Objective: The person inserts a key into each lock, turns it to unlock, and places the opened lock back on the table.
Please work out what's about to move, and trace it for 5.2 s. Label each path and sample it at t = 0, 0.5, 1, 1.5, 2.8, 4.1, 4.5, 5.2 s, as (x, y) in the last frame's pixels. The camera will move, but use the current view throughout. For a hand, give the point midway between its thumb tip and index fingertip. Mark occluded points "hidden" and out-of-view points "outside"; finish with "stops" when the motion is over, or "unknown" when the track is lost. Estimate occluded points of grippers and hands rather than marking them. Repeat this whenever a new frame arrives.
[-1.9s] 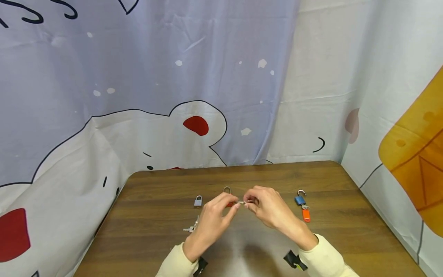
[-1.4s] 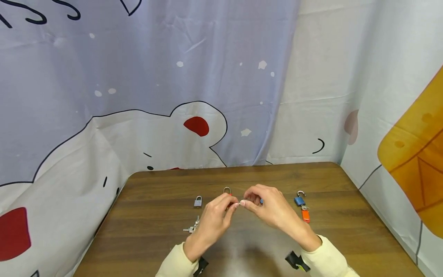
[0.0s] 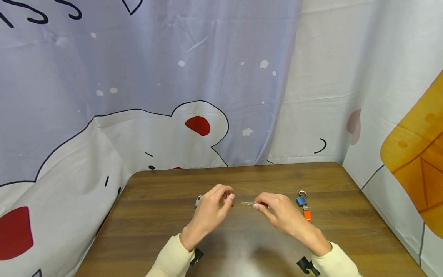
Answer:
red padlock: (228, 201) (228, 201) (229, 201) (230, 199) (232, 198) (232, 189) (233, 183) (230, 178)
single silver key: (249, 203) (256, 203) (260, 205) (261, 207) (259, 209) (258, 201) (257, 196) (250, 192)
left hand: (231, 194) (226, 186) (226, 192) (227, 197) (229, 201) (229, 186) (230, 180) (226, 175)
right hand: (251, 205) (258, 206) (261, 208) (262, 209) (260, 211) (260, 205) (260, 200) (252, 198)

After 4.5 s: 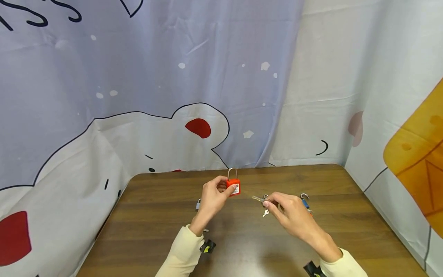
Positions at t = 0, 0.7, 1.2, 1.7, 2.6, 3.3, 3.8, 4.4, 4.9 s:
red padlock: (234, 186) (231, 182) (227, 181) (226, 184) (230, 190) (238, 196) (240, 198) (243, 204) (243, 208)
single silver key: (259, 199) (252, 196) (245, 198) (243, 198) (244, 200) (248, 206) (249, 210) (251, 219) (245, 223)
left hand: (231, 183) (227, 178) (221, 178) (220, 181) (224, 187) (231, 193) (233, 195) (238, 199) (240, 203)
right hand: (262, 204) (253, 202) (247, 204) (244, 203) (244, 205) (244, 208) (247, 208) (252, 196) (250, 187)

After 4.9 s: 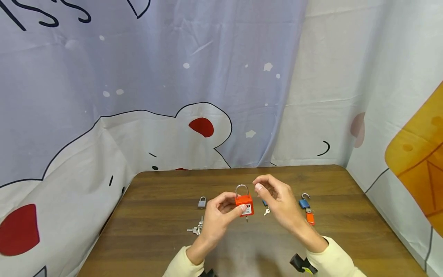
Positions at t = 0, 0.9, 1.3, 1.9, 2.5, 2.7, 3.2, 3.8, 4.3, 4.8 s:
red padlock: (244, 205) (246, 212) (247, 213) (248, 213) (245, 212) (242, 210) (237, 202) stops
single silver key: (246, 219) (246, 225) (246, 226) (249, 225) (246, 225) (244, 223) (237, 215) stops
left hand: (241, 201) (244, 208) (244, 209) (244, 208) (242, 207) (240, 204) (234, 196) (234, 194) (235, 195) (234, 198)
right hand: (252, 184) (242, 199) (242, 193) (238, 196) (237, 190) (239, 186) (250, 194) (255, 214) (260, 219) (260, 222)

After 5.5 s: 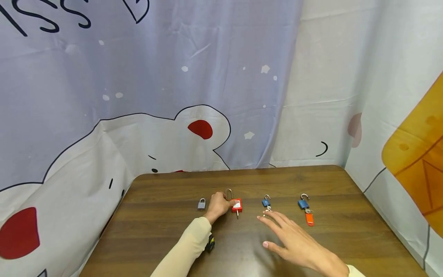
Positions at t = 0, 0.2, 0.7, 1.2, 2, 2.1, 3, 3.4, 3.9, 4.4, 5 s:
left hand: (230, 201) (227, 198) (225, 194) (217, 195) (198, 195) (197, 195) (189, 197) unknown
right hand: (256, 227) (258, 226) (257, 221) (253, 212) (224, 204) (220, 205) (201, 220) stops

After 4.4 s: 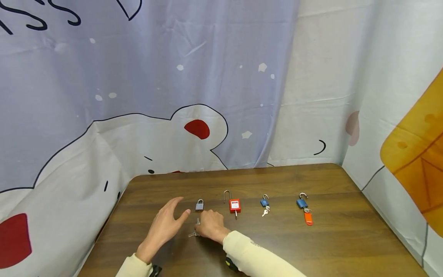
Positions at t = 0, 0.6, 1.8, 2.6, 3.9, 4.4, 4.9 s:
bunch of silver keys: (196, 229) (197, 230) (209, 215) (235, 204) (256, 208) (254, 213) (251, 212)
left hand: (185, 202) (184, 201) (182, 196) (198, 191) (244, 195) (245, 200) (242, 197)
right hand: (198, 224) (198, 224) (206, 208) (234, 197) (252, 201) (249, 205) (249, 199)

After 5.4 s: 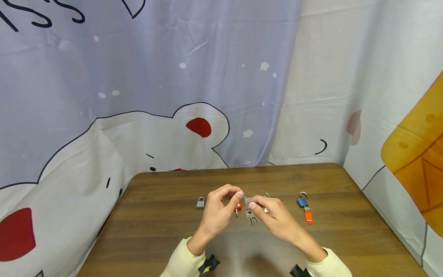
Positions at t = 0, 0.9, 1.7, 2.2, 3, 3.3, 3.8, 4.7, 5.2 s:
bunch of silver keys: (251, 211) (258, 211) (263, 216) (263, 216) (261, 217) (262, 217) (264, 215) (264, 202) (262, 202)
small gray padlock: (200, 203) (200, 203) (200, 203) (203, 201) (202, 203) (203, 203) (205, 207) (208, 191) (220, 183)
left hand: (241, 192) (212, 181) (200, 196) (201, 202) (201, 204) (202, 205) (202, 207) (206, 189) (217, 182)
right hand: (246, 205) (254, 209) (258, 212) (258, 213) (257, 213) (257, 214) (260, 212) (260, 199) (258, 198)

